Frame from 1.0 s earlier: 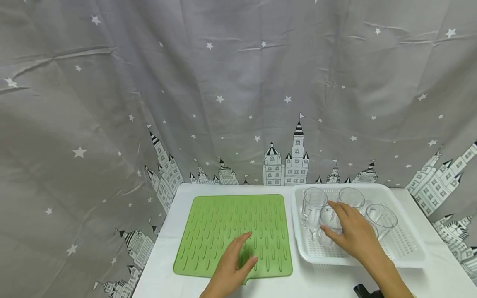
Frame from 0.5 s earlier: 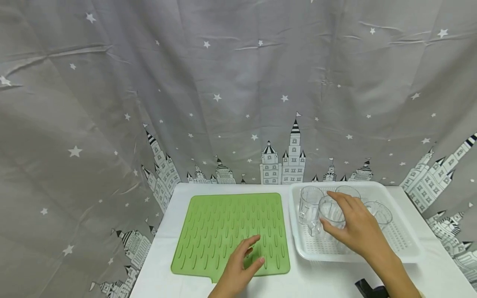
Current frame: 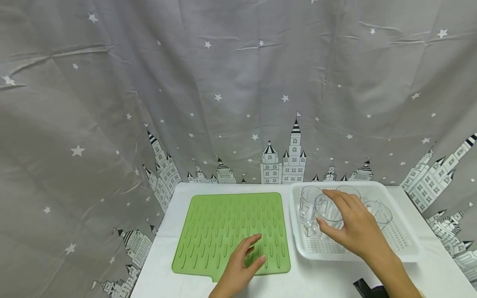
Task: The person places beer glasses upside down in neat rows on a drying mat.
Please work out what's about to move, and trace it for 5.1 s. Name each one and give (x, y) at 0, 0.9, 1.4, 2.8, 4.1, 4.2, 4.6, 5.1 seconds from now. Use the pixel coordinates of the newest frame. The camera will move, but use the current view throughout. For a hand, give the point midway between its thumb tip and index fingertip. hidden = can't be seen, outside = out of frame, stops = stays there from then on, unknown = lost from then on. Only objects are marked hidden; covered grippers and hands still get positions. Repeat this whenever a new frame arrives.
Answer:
clear beer glass: (324, 217) (289, 230) (281, 238) (272, 247) (258, 248) (253, 245) (231, 233) (209, 214)
left hand: (255, 244) (274, 242) (275, 245) (247, 241) (238, 233) (234, 230) (218, 221) (197, 203)
right hand: (312, 205) (277, 221) (267, 229) (281, 243) (279, 251) (286, 249) (325, 228) (339, 222)

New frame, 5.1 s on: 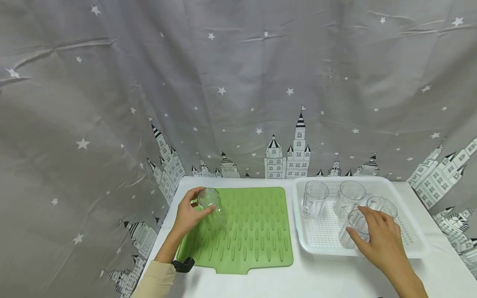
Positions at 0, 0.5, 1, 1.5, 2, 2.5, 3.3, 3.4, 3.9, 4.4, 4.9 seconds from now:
clear beer glass: (212, 209) (205, 194) (204, 190) (202, 188) stops
clear beer glass: (356, 228) (356, 228) (356, 228) (356, 228) (356, 228) (353, 228) (353, 224) (353, 224) (347, 220) (338, 216) (307, 216)
left hand: (201, 197) (195, 186) (192, 180) (192, 177) (191, 178) (192, 177) (194, 192) (194, 197) (191, 225) (194, 232) (196, 232)
right hand: (343, 218) (344, 217) (345, 216) (345, 218) (344, 220) (343, 218) (343, 214) (343, 214) (338, 209) (327, 207) (296, 208)

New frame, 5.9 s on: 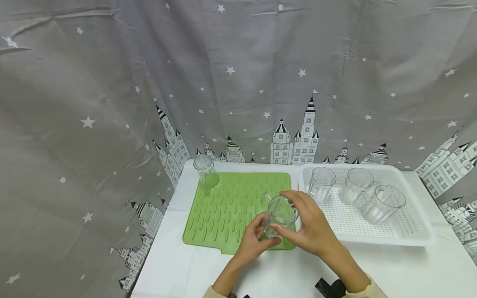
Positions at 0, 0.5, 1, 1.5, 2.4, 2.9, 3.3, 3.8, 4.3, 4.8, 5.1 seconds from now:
clear beer glass: (279, 217) (279, 218) (278, 220) (272, 220) (259, 225) (259, 226) (259, 226) (258, 225) (257, 223) (249, 206) (242, 192)
left hand: (268, 224) (267, 226) (263, 229) (252, 223) (250, 216) (250, 216) (250, 216) (249, 215) (249, 212) (241, 196) (234, 183)
right hand: (267, 209) (265, 210) (272, 210) (278, 211) (285, 212) (314, 198) (360, 184) (370, 188) stops

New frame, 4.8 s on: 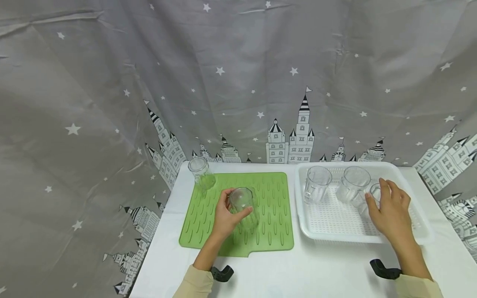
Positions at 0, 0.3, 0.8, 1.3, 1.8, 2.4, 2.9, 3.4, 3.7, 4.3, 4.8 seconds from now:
clear beer glass: (244, 208) (237, 194) (233, 181) (231, 178) stops
left hand: (235, 198) (228, 184) (226, 174) (223, 171) (224, 168) (221, 177) (204, 196) (198, 213) stops

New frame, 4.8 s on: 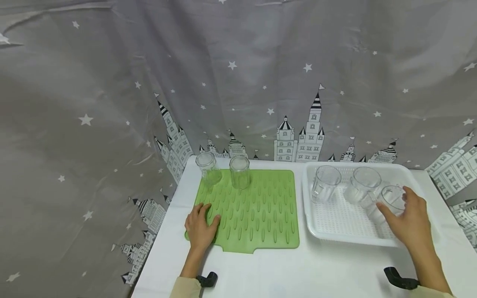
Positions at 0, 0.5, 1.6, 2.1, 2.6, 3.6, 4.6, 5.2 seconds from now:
clear beer glass: (389, 204) (400, 200) (395, 204) (357, 204) (327, 204) (292, 208) (288, 211) (279, 211)
left hand: (205, 209) (206, 209) (205, 209) (205, 209) (205, 210) (273, 218) (277, 219) (260, 209)
right hand: (383, 195) (397, 189) (389, 192) (347, 192) (315, 192) (279, 199) (279, 199) (291, 196)

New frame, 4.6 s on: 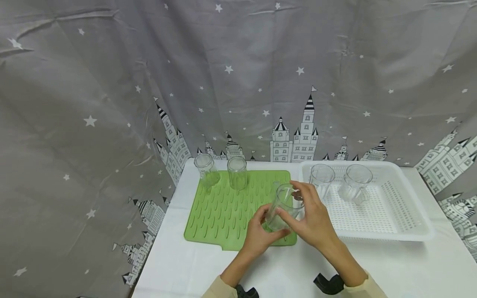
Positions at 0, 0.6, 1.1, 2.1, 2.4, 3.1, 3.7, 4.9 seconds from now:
clear beer glass: (284, 208) (276, 207) (266, 214) (267, 216) (267, 216) (269, 215) (272, 206) (272, 175)
left hand: (274, 216) (257, 206) (258, 205) (260, 205) (260, 206) (262, 205) (265, 196) (267, 169)
right hand: (275, 196) (287, 193) (288, 195) (323, 177) (334, 170) (340, 170) stops

